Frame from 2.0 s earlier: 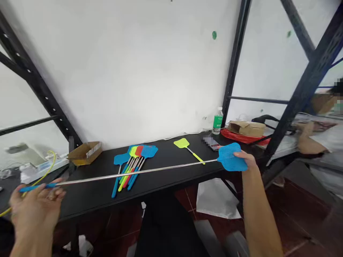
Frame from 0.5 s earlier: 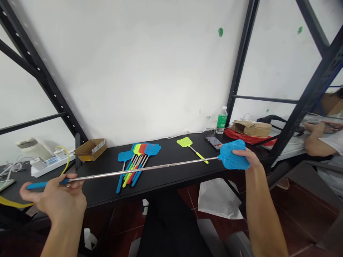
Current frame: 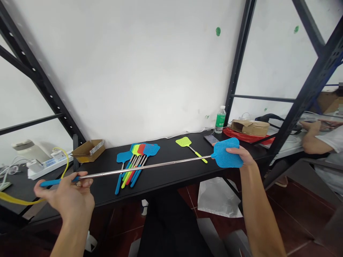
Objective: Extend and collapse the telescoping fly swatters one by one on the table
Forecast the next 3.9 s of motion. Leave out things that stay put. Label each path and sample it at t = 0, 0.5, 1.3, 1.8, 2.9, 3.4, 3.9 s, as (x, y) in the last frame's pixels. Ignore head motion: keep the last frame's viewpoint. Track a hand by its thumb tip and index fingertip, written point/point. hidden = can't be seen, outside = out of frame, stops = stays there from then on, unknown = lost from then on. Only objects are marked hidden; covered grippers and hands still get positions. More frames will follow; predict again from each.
blue telescoping fly swatter: (144, 167) (143, 167) (151, 164) (160, 175) (159, 174) (156, 174) (155, 172)
left hand: (82, 177)/(50, 179) (82, 178)/(49, 180) (76, 174)/(62, 175) unknown
right hand: (226, 149)/(214, 144) (225, 148)/(214, 143) (225, 148)/(218, 144) (235, 146)/(230, 144) (231, 146)/(231, 147) (223, 147)/(224, 146) (215, 145)/(215, 146)

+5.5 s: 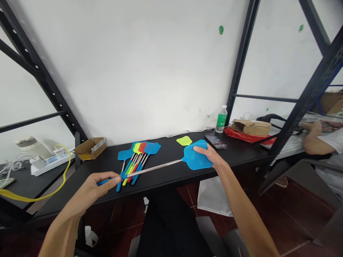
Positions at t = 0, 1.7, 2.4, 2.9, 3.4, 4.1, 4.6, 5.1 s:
blue telescoping fly swatter: (158, 167) (160, 175) (159, 177) (158, 180) (164, 173) (178, 155) (186, 139) (187, 146)
right hand: (194, 148)/(192, 149) (199, 169)/(183, 163) (198, 168)/(184, 165) (182, 176)/(170, 175) (194, 154)/(169, 163) (159, 177)/(151, 173) (179, 152)/(180, 155) (187, 154)/(187, 149)

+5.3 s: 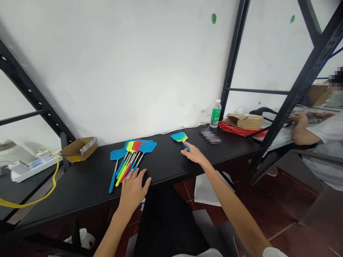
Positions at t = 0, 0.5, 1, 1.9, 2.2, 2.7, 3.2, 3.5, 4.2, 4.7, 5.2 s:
blue telescoping fly swatter: (140, 159) (145, 162) (153, 156) (161, 166) (160, 169) (170, 162) (169, 156) (169, 157) (173, 158) (177, 156) (180, 157)
left hand: (148, 178)/(146, 170) (144, 177)/(144, 169) (142, 173)/(146, 163) (159, 176)/(157, 183) (159, 174)/(159, 187) (163, 179)/(156, 190) (154, 177)/(152, 181) (156, 177)/(155, 180) (160, 181)/(154, 192) (161, 181)/(155, 192) (161, 183)/(154, 195)
right hand: (182, 151)/(183, 143) (182, 152)/(183, 145) (177, 149)/(175, 151) (162, 155)/(160, 164) (163, 153)/(161, 162) (180, 139)/(178, 148) (177, 141)/(170, 149) (171, 146)/(166, 157) (179, 140)/(176, 150) (186, 136)/(183, 145) (193, 133)/(191, 142)

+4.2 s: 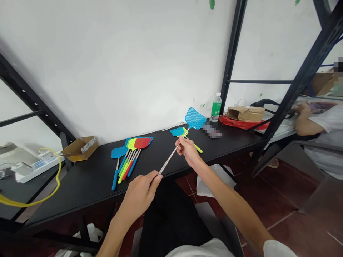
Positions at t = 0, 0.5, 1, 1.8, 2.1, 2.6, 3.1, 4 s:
blue telescoping fly swatter: (173, 153) (176, 152) (180, 153) (179, 153) (173, 145) (157, 152) (163, 162) (154, 161)
left hand: (161, 177)/(156, 188) (162, 177)/(156, 188) (162, 179)/(156, 191) (153, 179)/(148, 188) (142, 169)/(143, 165) (126, 160)/(131, 177) (147, 171)/(142, 192) (116, 172)/(105, 194)
right hand: (179, 136)/(176, 146) (185, 132)/(183, 141) (193, 128)/(191, 137) (201, 124)/(200, 133) (199, 125)/(197, 132) (192, 128)/(190, 135) (196, 126)/(193, 134) (223, 126)/(220, 130)

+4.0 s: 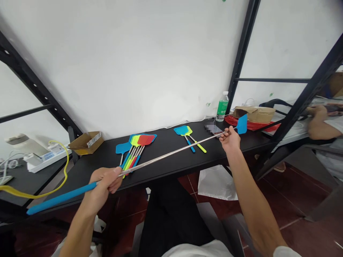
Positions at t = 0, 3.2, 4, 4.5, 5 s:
blue telescoping fly swatter: (158, 158) (141, 164) (142, 165) (145, 160) (152, 156)
right hand: (229, 125)/(226, 130) (256, 130)/(241, 127) (247, 139)/(238, 139) (235, 136)/(228, 137) (214, 134)/(206, 135)

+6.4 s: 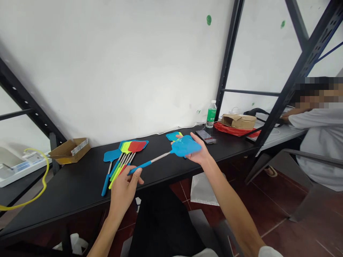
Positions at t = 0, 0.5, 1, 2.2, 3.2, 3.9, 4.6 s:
blue telescoping fly swatter: (165, 155) (175, 153) (183, 135) (173, 145) (167, 139) (167, 139) hidden
red telescoping fly swatter: (128, 160) (128, 160) (128, 160) (128, 161) (158, 157) (155, 166) (159, 165)
left hand: (142, 169)/(140, 173) (159, 175)/(161, 190) (144, 174)/(144, 172) (120, 176)/(122, 168) (141, 177)/(145, 165) (152, 177)/(149, 186) (155, 177)/(148, 191)
right hand: (190, 132)/(177, 137) (159, 179)/(149, 176) (173, 150)/(177, 153) (175, 155)/(175, 148) (166, 147)/(161, 151) (159, 154)/(155, 162) (167, 146)/(164, 155)

